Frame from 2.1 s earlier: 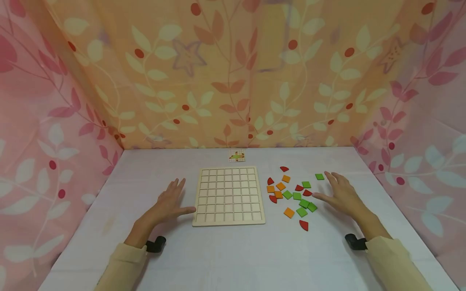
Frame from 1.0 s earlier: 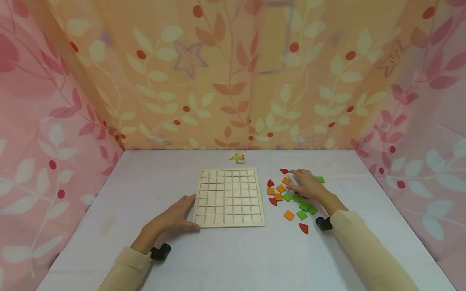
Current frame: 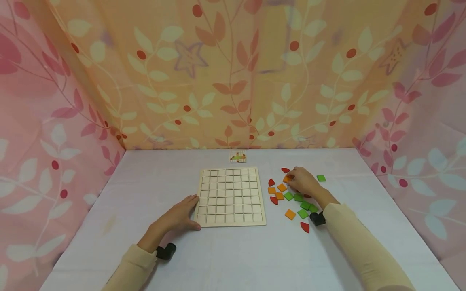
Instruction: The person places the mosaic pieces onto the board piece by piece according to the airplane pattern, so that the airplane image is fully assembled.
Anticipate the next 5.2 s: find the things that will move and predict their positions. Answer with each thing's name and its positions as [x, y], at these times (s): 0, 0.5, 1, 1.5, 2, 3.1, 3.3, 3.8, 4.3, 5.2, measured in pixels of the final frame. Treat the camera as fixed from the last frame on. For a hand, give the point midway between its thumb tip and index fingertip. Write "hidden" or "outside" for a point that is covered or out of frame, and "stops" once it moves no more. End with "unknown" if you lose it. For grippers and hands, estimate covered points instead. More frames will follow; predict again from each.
orange square tile: [287, 179] [283, 178] [272, 180] [260, 185] [254, 189] stops
right hand: [288, 181] [283, 181] [271, 182] [258, 188] [253, 192] [253, 195] [253, 194] [264, 185] [279, 179] [297, 175]

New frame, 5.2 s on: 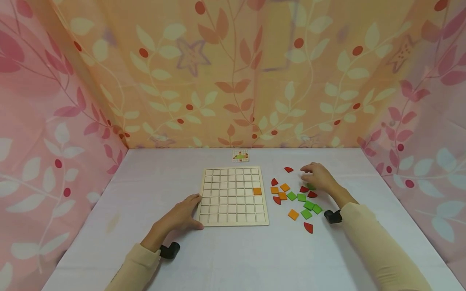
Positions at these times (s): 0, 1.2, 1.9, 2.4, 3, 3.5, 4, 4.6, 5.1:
red quarter-circle tile: [289, 170] [289, 170] [288, 169] [288, 169] [289, 169] [288, 169] [279, 171] [267, 176] [260, 181]
right hand: [301, 175] [300, 173] [287, 170] [288, 171] [288, 171] [286, 171] [277, 173] [264, 179] [257, 184]

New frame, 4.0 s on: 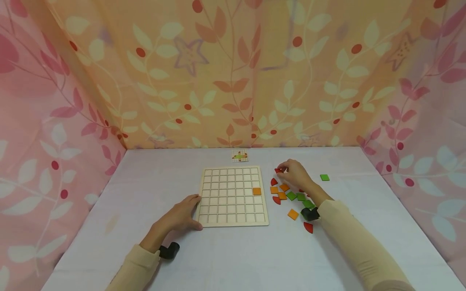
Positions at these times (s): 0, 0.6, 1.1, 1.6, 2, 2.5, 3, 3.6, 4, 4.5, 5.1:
red quarter-circle tile: [279, 171] [266, 176] [259, 181] [256, 183] stops
right hand: [277, 173] [264, 179] [256, 184] [253, 185] [253, 185] [263, 178] [274, 181] [282, 188] [282, 190] [282, 190] [274, 184]

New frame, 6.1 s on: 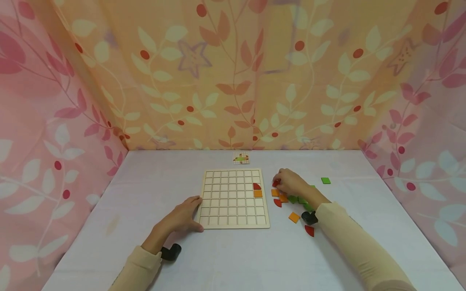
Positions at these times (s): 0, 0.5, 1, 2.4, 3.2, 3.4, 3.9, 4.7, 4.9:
red quarter-circle tile: [276, 183] [274, 183] [270, 187] [261, 195] [259, 202] stops
right hand: [275, 187] [272, 186] [268, 190] [259, 201] [258, 205] [258, 205] [257, 206] [262, 187] [267, 184]

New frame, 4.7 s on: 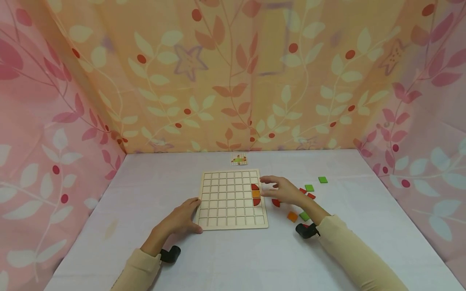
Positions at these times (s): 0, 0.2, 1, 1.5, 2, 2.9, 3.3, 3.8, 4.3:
orange square tile: [284, 189] [284, 189] [284, 189] [284, 189] [283, 189] [281, 182] [277, 181] [271, 182] [265, 183]
right hand: [260, 187] [265, 184] [278, 185] [280, 188] [281, 192] [280, 184] [275, 183] [270, 184] [263, 185]

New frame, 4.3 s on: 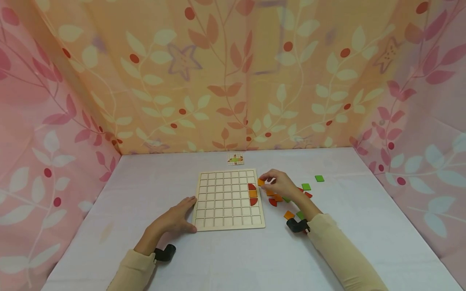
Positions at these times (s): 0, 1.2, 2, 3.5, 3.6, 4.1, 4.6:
orange square tile: [261, 183] [247, 190] [244, 194] stops
right hand: [259, 184] [244, 192] [242, 196] [263, 186] [264, 186] [270, 189] [272, 196]

